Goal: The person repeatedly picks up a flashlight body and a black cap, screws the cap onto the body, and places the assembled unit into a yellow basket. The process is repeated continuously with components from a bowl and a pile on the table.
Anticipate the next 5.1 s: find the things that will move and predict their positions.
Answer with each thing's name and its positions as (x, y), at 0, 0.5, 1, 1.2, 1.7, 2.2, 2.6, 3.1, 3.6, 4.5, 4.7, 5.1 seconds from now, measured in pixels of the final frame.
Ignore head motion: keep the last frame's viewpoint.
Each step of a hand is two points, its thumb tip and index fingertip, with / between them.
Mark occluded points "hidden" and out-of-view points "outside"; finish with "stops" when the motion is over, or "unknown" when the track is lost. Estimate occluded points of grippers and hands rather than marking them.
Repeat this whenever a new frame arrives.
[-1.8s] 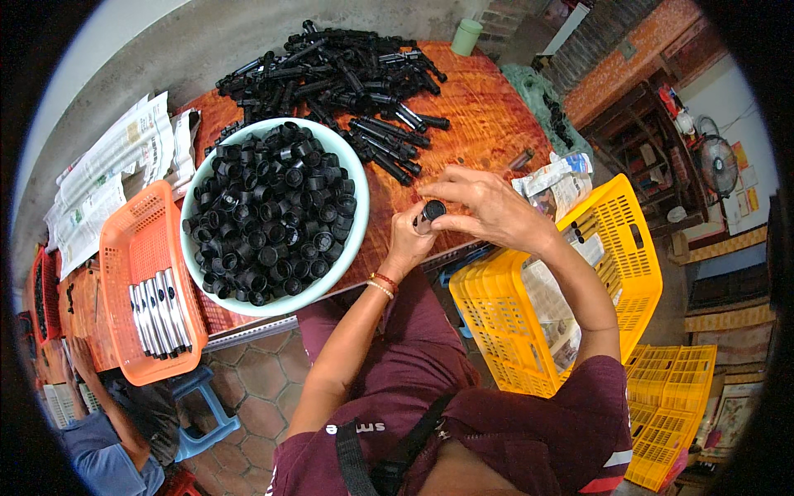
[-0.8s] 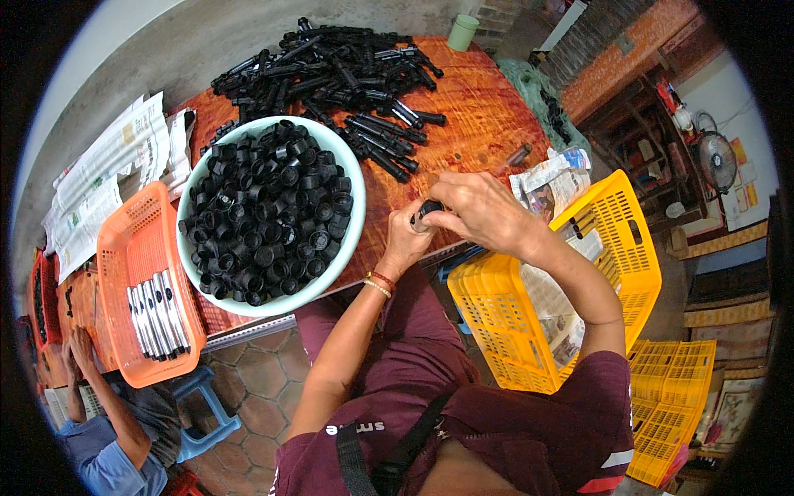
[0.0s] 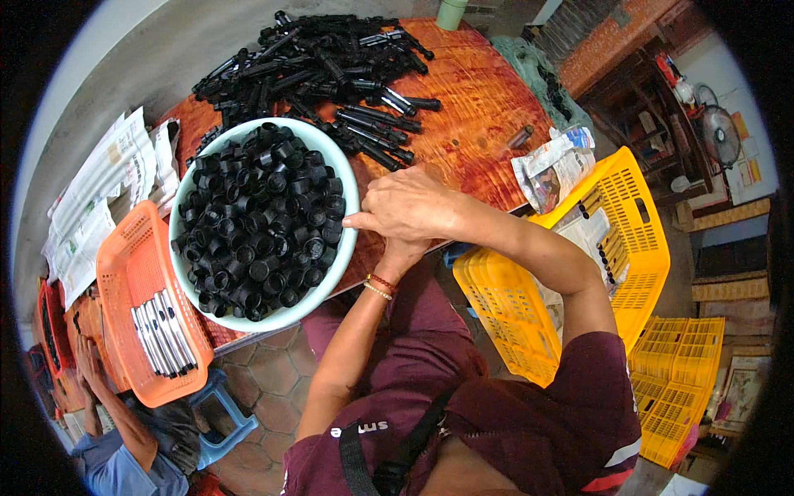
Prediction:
silver flashlight body: hidden hidden (413, 230) (407, 231) hidden hidden hidden hidden (404, 236) (387, 262) (304, 276) (143, 337)
black end cap: hidden hidden (420, 218) hidden hidden hidden hidden hidden (409, 226) (388, 248) (291, 258) hidden
left hand: (439, 218)/(432, 196) (433, 210)/(426, 199) (431, 218)/(416, 222) (429, 220)/(416, 212) (421, 238)/(426, 223) (426, 242)/(426, 230) (427, 245)/(423, 237) (435, 243)/(428, 240) (426, 221)/(412, 237) (414, 255)/(396, 270) (329, 300)/(309, 268) (143, 335)/(141, 332)
right hand: (347, 225)/(387, 211) (346, 193)/(372, 204) (418, 174)/(412, 198) (370, 214)/(390, 210) (361, 244)/(379, 233) (362, 238)/(380, 229) (356, 257)/(374, 240) (358, 236)/(365, 232) (420, 156)/(393, 171) (420, 186)/(415, 193) (429, 190)/(421, 196) (422, 197)/(418, 202)

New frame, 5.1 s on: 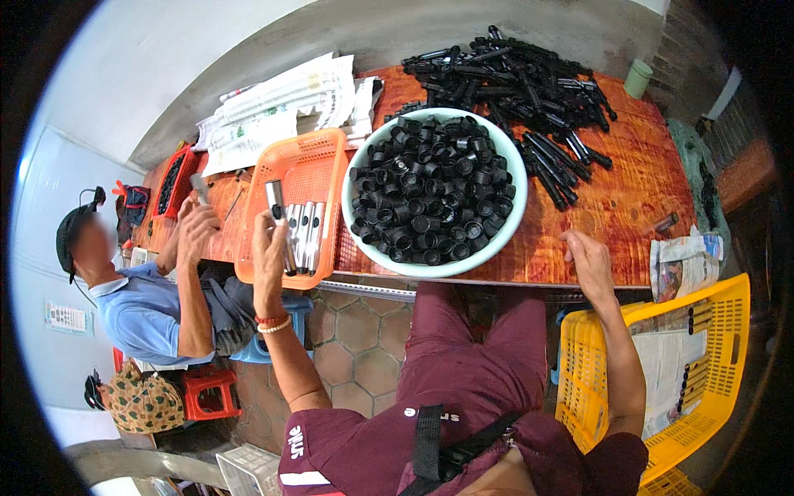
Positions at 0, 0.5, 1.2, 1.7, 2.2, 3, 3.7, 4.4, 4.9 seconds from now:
silver flashlight body: (280, 223) (266, 222) (273, 241) (273, 241) (273, 241) (273, 241) hidden hidden hidden
left hand: (284, 220)/(282, 218) (266, 226)/(261, 225) (438, 349)/(432, 344) (425, 344)/(423, 341) (419, 344)/(416, 341) (421, 285)/(416, 283) (407, 287)/(399, 283) (406, 289)/(395, 286) (401, 290)/(390, 286)
right hand: (571, 235)/(566, 239) (561, 232)/(563, 237) (582, 209)/(580, 212) (573, 216)/(577, 217) (568, 227)/(572, 224) (569, 225)/(572, 221) (545, 221)/(553, 228) (598, 234)/(596, 235) (689, 381)/(693, 375)

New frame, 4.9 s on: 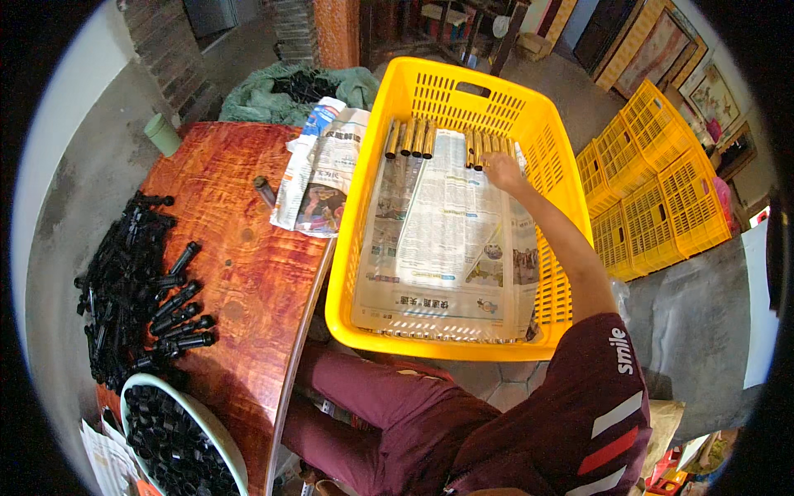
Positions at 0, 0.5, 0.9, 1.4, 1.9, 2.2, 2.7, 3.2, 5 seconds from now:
silver flashlight tube: hidden hidden hidden (355, 112) (220, 370) (211, 369) (213, 371) (206, 368) (206, 373)
silver flashlight tube: hidden hidden hidden (359, 137) (216, 405) (216, 404) (205, 395) stops
left hand: (311, 459)/(307, 465) (311, 465)/(308, 471) (313, 468)/(310, 474) (319, 468)/(320, 470) (355, 465)/(351, 468) (367, 477)/(364, 479) (369, 478)/(367, 480) (356, 472)/(355, 473) (298, 485)/(306, 481)
right hand: (482, 163)/(477, 155) (475, 172)/(471, 166) (467, 145)/(465, 142) (427, 113)/(415, 98) (258, 390)/(248, 382) (262, 391)/(255, 379) (262, 388)/(258, 381) (243, 376)/(244, 371) (247, 371)/(244, 372)

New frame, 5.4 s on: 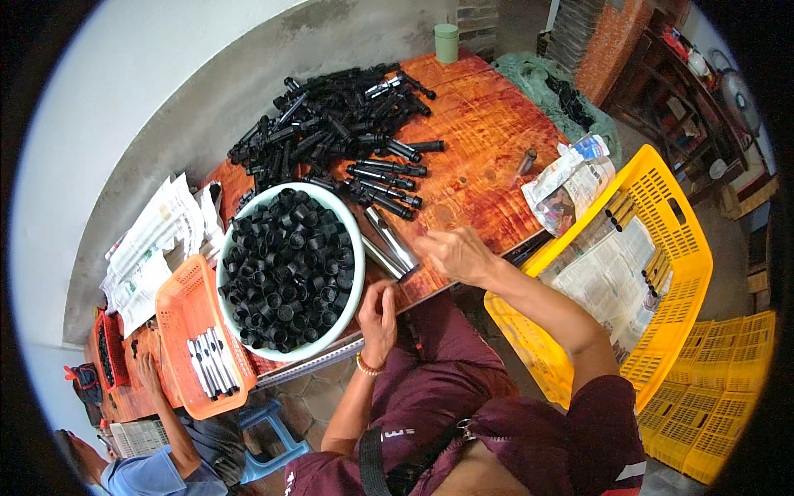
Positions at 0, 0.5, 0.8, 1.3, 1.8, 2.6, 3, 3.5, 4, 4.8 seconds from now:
silver flashlight tube: (391, 239) (381, 236) (420, 237) (400, 276) (400, 299) (387, 243) (395, 251) (373, 237) (383, 247) (391, 249)
black plastic flashlight insert: hidden hidden hidden hidden hidden (441, 245) (425, 244) (435, 280) (442, 297) (447, 298)
left hand: (389, 290)/(392, 286) (391, 267)/(366, 254) (400, 261)/(367, 244) (407, 272)/(415, 269) (406, 288)/(414, 288) (401, 227)/(406, 220) (407, 227)/(416, 225) (364, 204)/(376, 224) (389, 217)/(392, 238) (400, 216)/(403, 240)
right hand: (428, 249)/(428, 245) (403, 254)/(401, 228) (433, 260)/(444, 244) (425, 305)/(427, 282) (402, 202)/(396, 191) (460, 266)/(463, 245) (434, 257)/(434, 249) (446, 288)/(448, 295) (430, 284)/(437, 299) (440, 285)/(445, 303)

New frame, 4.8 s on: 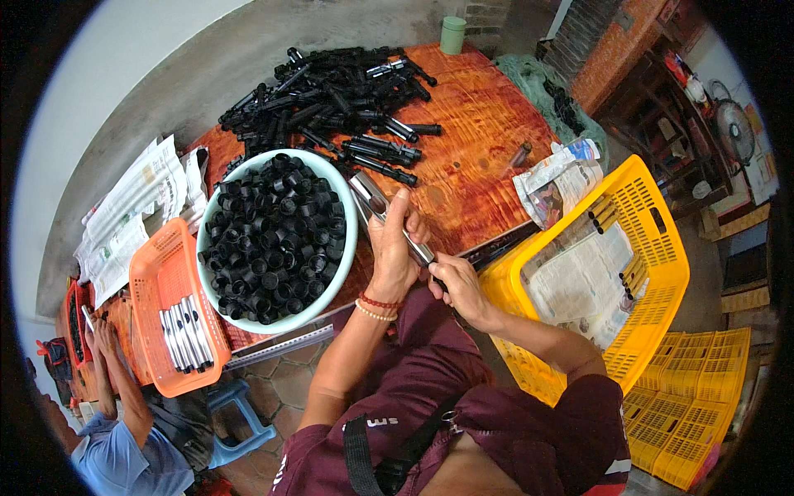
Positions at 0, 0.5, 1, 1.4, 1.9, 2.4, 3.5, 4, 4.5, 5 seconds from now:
silver flashlight tube: (391, 219) (390, 225) (365, 220) (366, 231) (367, 237) (362, 237) (401, 238) (357, 237) (358, 233) (438, 214)
black plastic flashlight insert: (438, 278) (435, 272) (431, 275) (431, 269) (428, 271) (428, 269) (461, 276) (410, 264) (419, 261) (445, 203)
left hand: (402, 189)/(402, 213) (401, 195)/(402, 219) (335, 186)/(368, 211) (368, 198)/(370, 231) (369, 208)/(366, 239) (361, 204)/(361, 236) (401, 208)/(400, 243) (350, 204)/(349, 238) (360, 205)/(359, 237) (453, 204)/(443, 210)
right hand: (432, 263)/(435, 283) (433, 267)/(439, 283) (419, 283)/(414, 284) (423, 279)/(448, 274) (441, 275)/(449, 275) (428, 279)/(447, 267) (452, 287)/(441, 225) (432, 247)/(429, 234) (410, 272)/(423, 257) (483, 185)/(465, 185)

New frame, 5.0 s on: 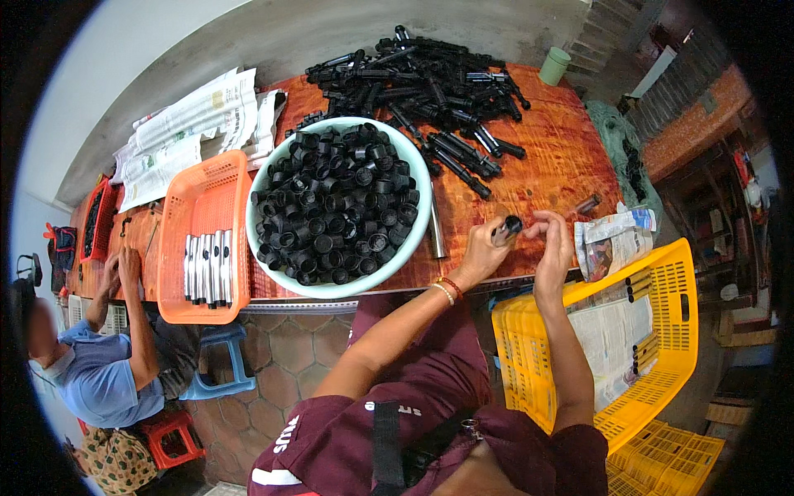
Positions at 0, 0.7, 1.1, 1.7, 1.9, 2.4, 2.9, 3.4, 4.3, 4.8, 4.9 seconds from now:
silver flashlight tube: (502, 233) (503, 236) (500, 233) (492, 238) (492, 240) (491, 241) (491, 242) (494, 247) hidden hidden hidden
black end cap: hidden hidden (404, 184) (508, 190) (514, 221) (505, 229) (506, 231) (511, 240) hidden hidden hidden
left hand: (520, 228)/(508, 231) (502, 246)/(497, 240) (501, 249)/(496, 242) (507, 240)/(500, 234) (509, 240)/(501, 233) (511, 242)/(498, 234) (513, 244)/(503, 231) (513, 248)/(505, 235) (462, 246)/(466, 243) (462, 243)/(464, 247) (459, 240)/(459, 244)
right hand: (555, 221)/(537, 215) (413, 222)/(407, 213) (409, 223)/(401, 210) (499, 202)/(501, 188) (513, 232)/(518, 219) (505, 245)/(513, 231) (505, 244)/(507, 217) (502, 246)/(504, 226) (401, 230)/(428, 219) (492, 259)/(499, 225) (489, 256)/(495, 223)

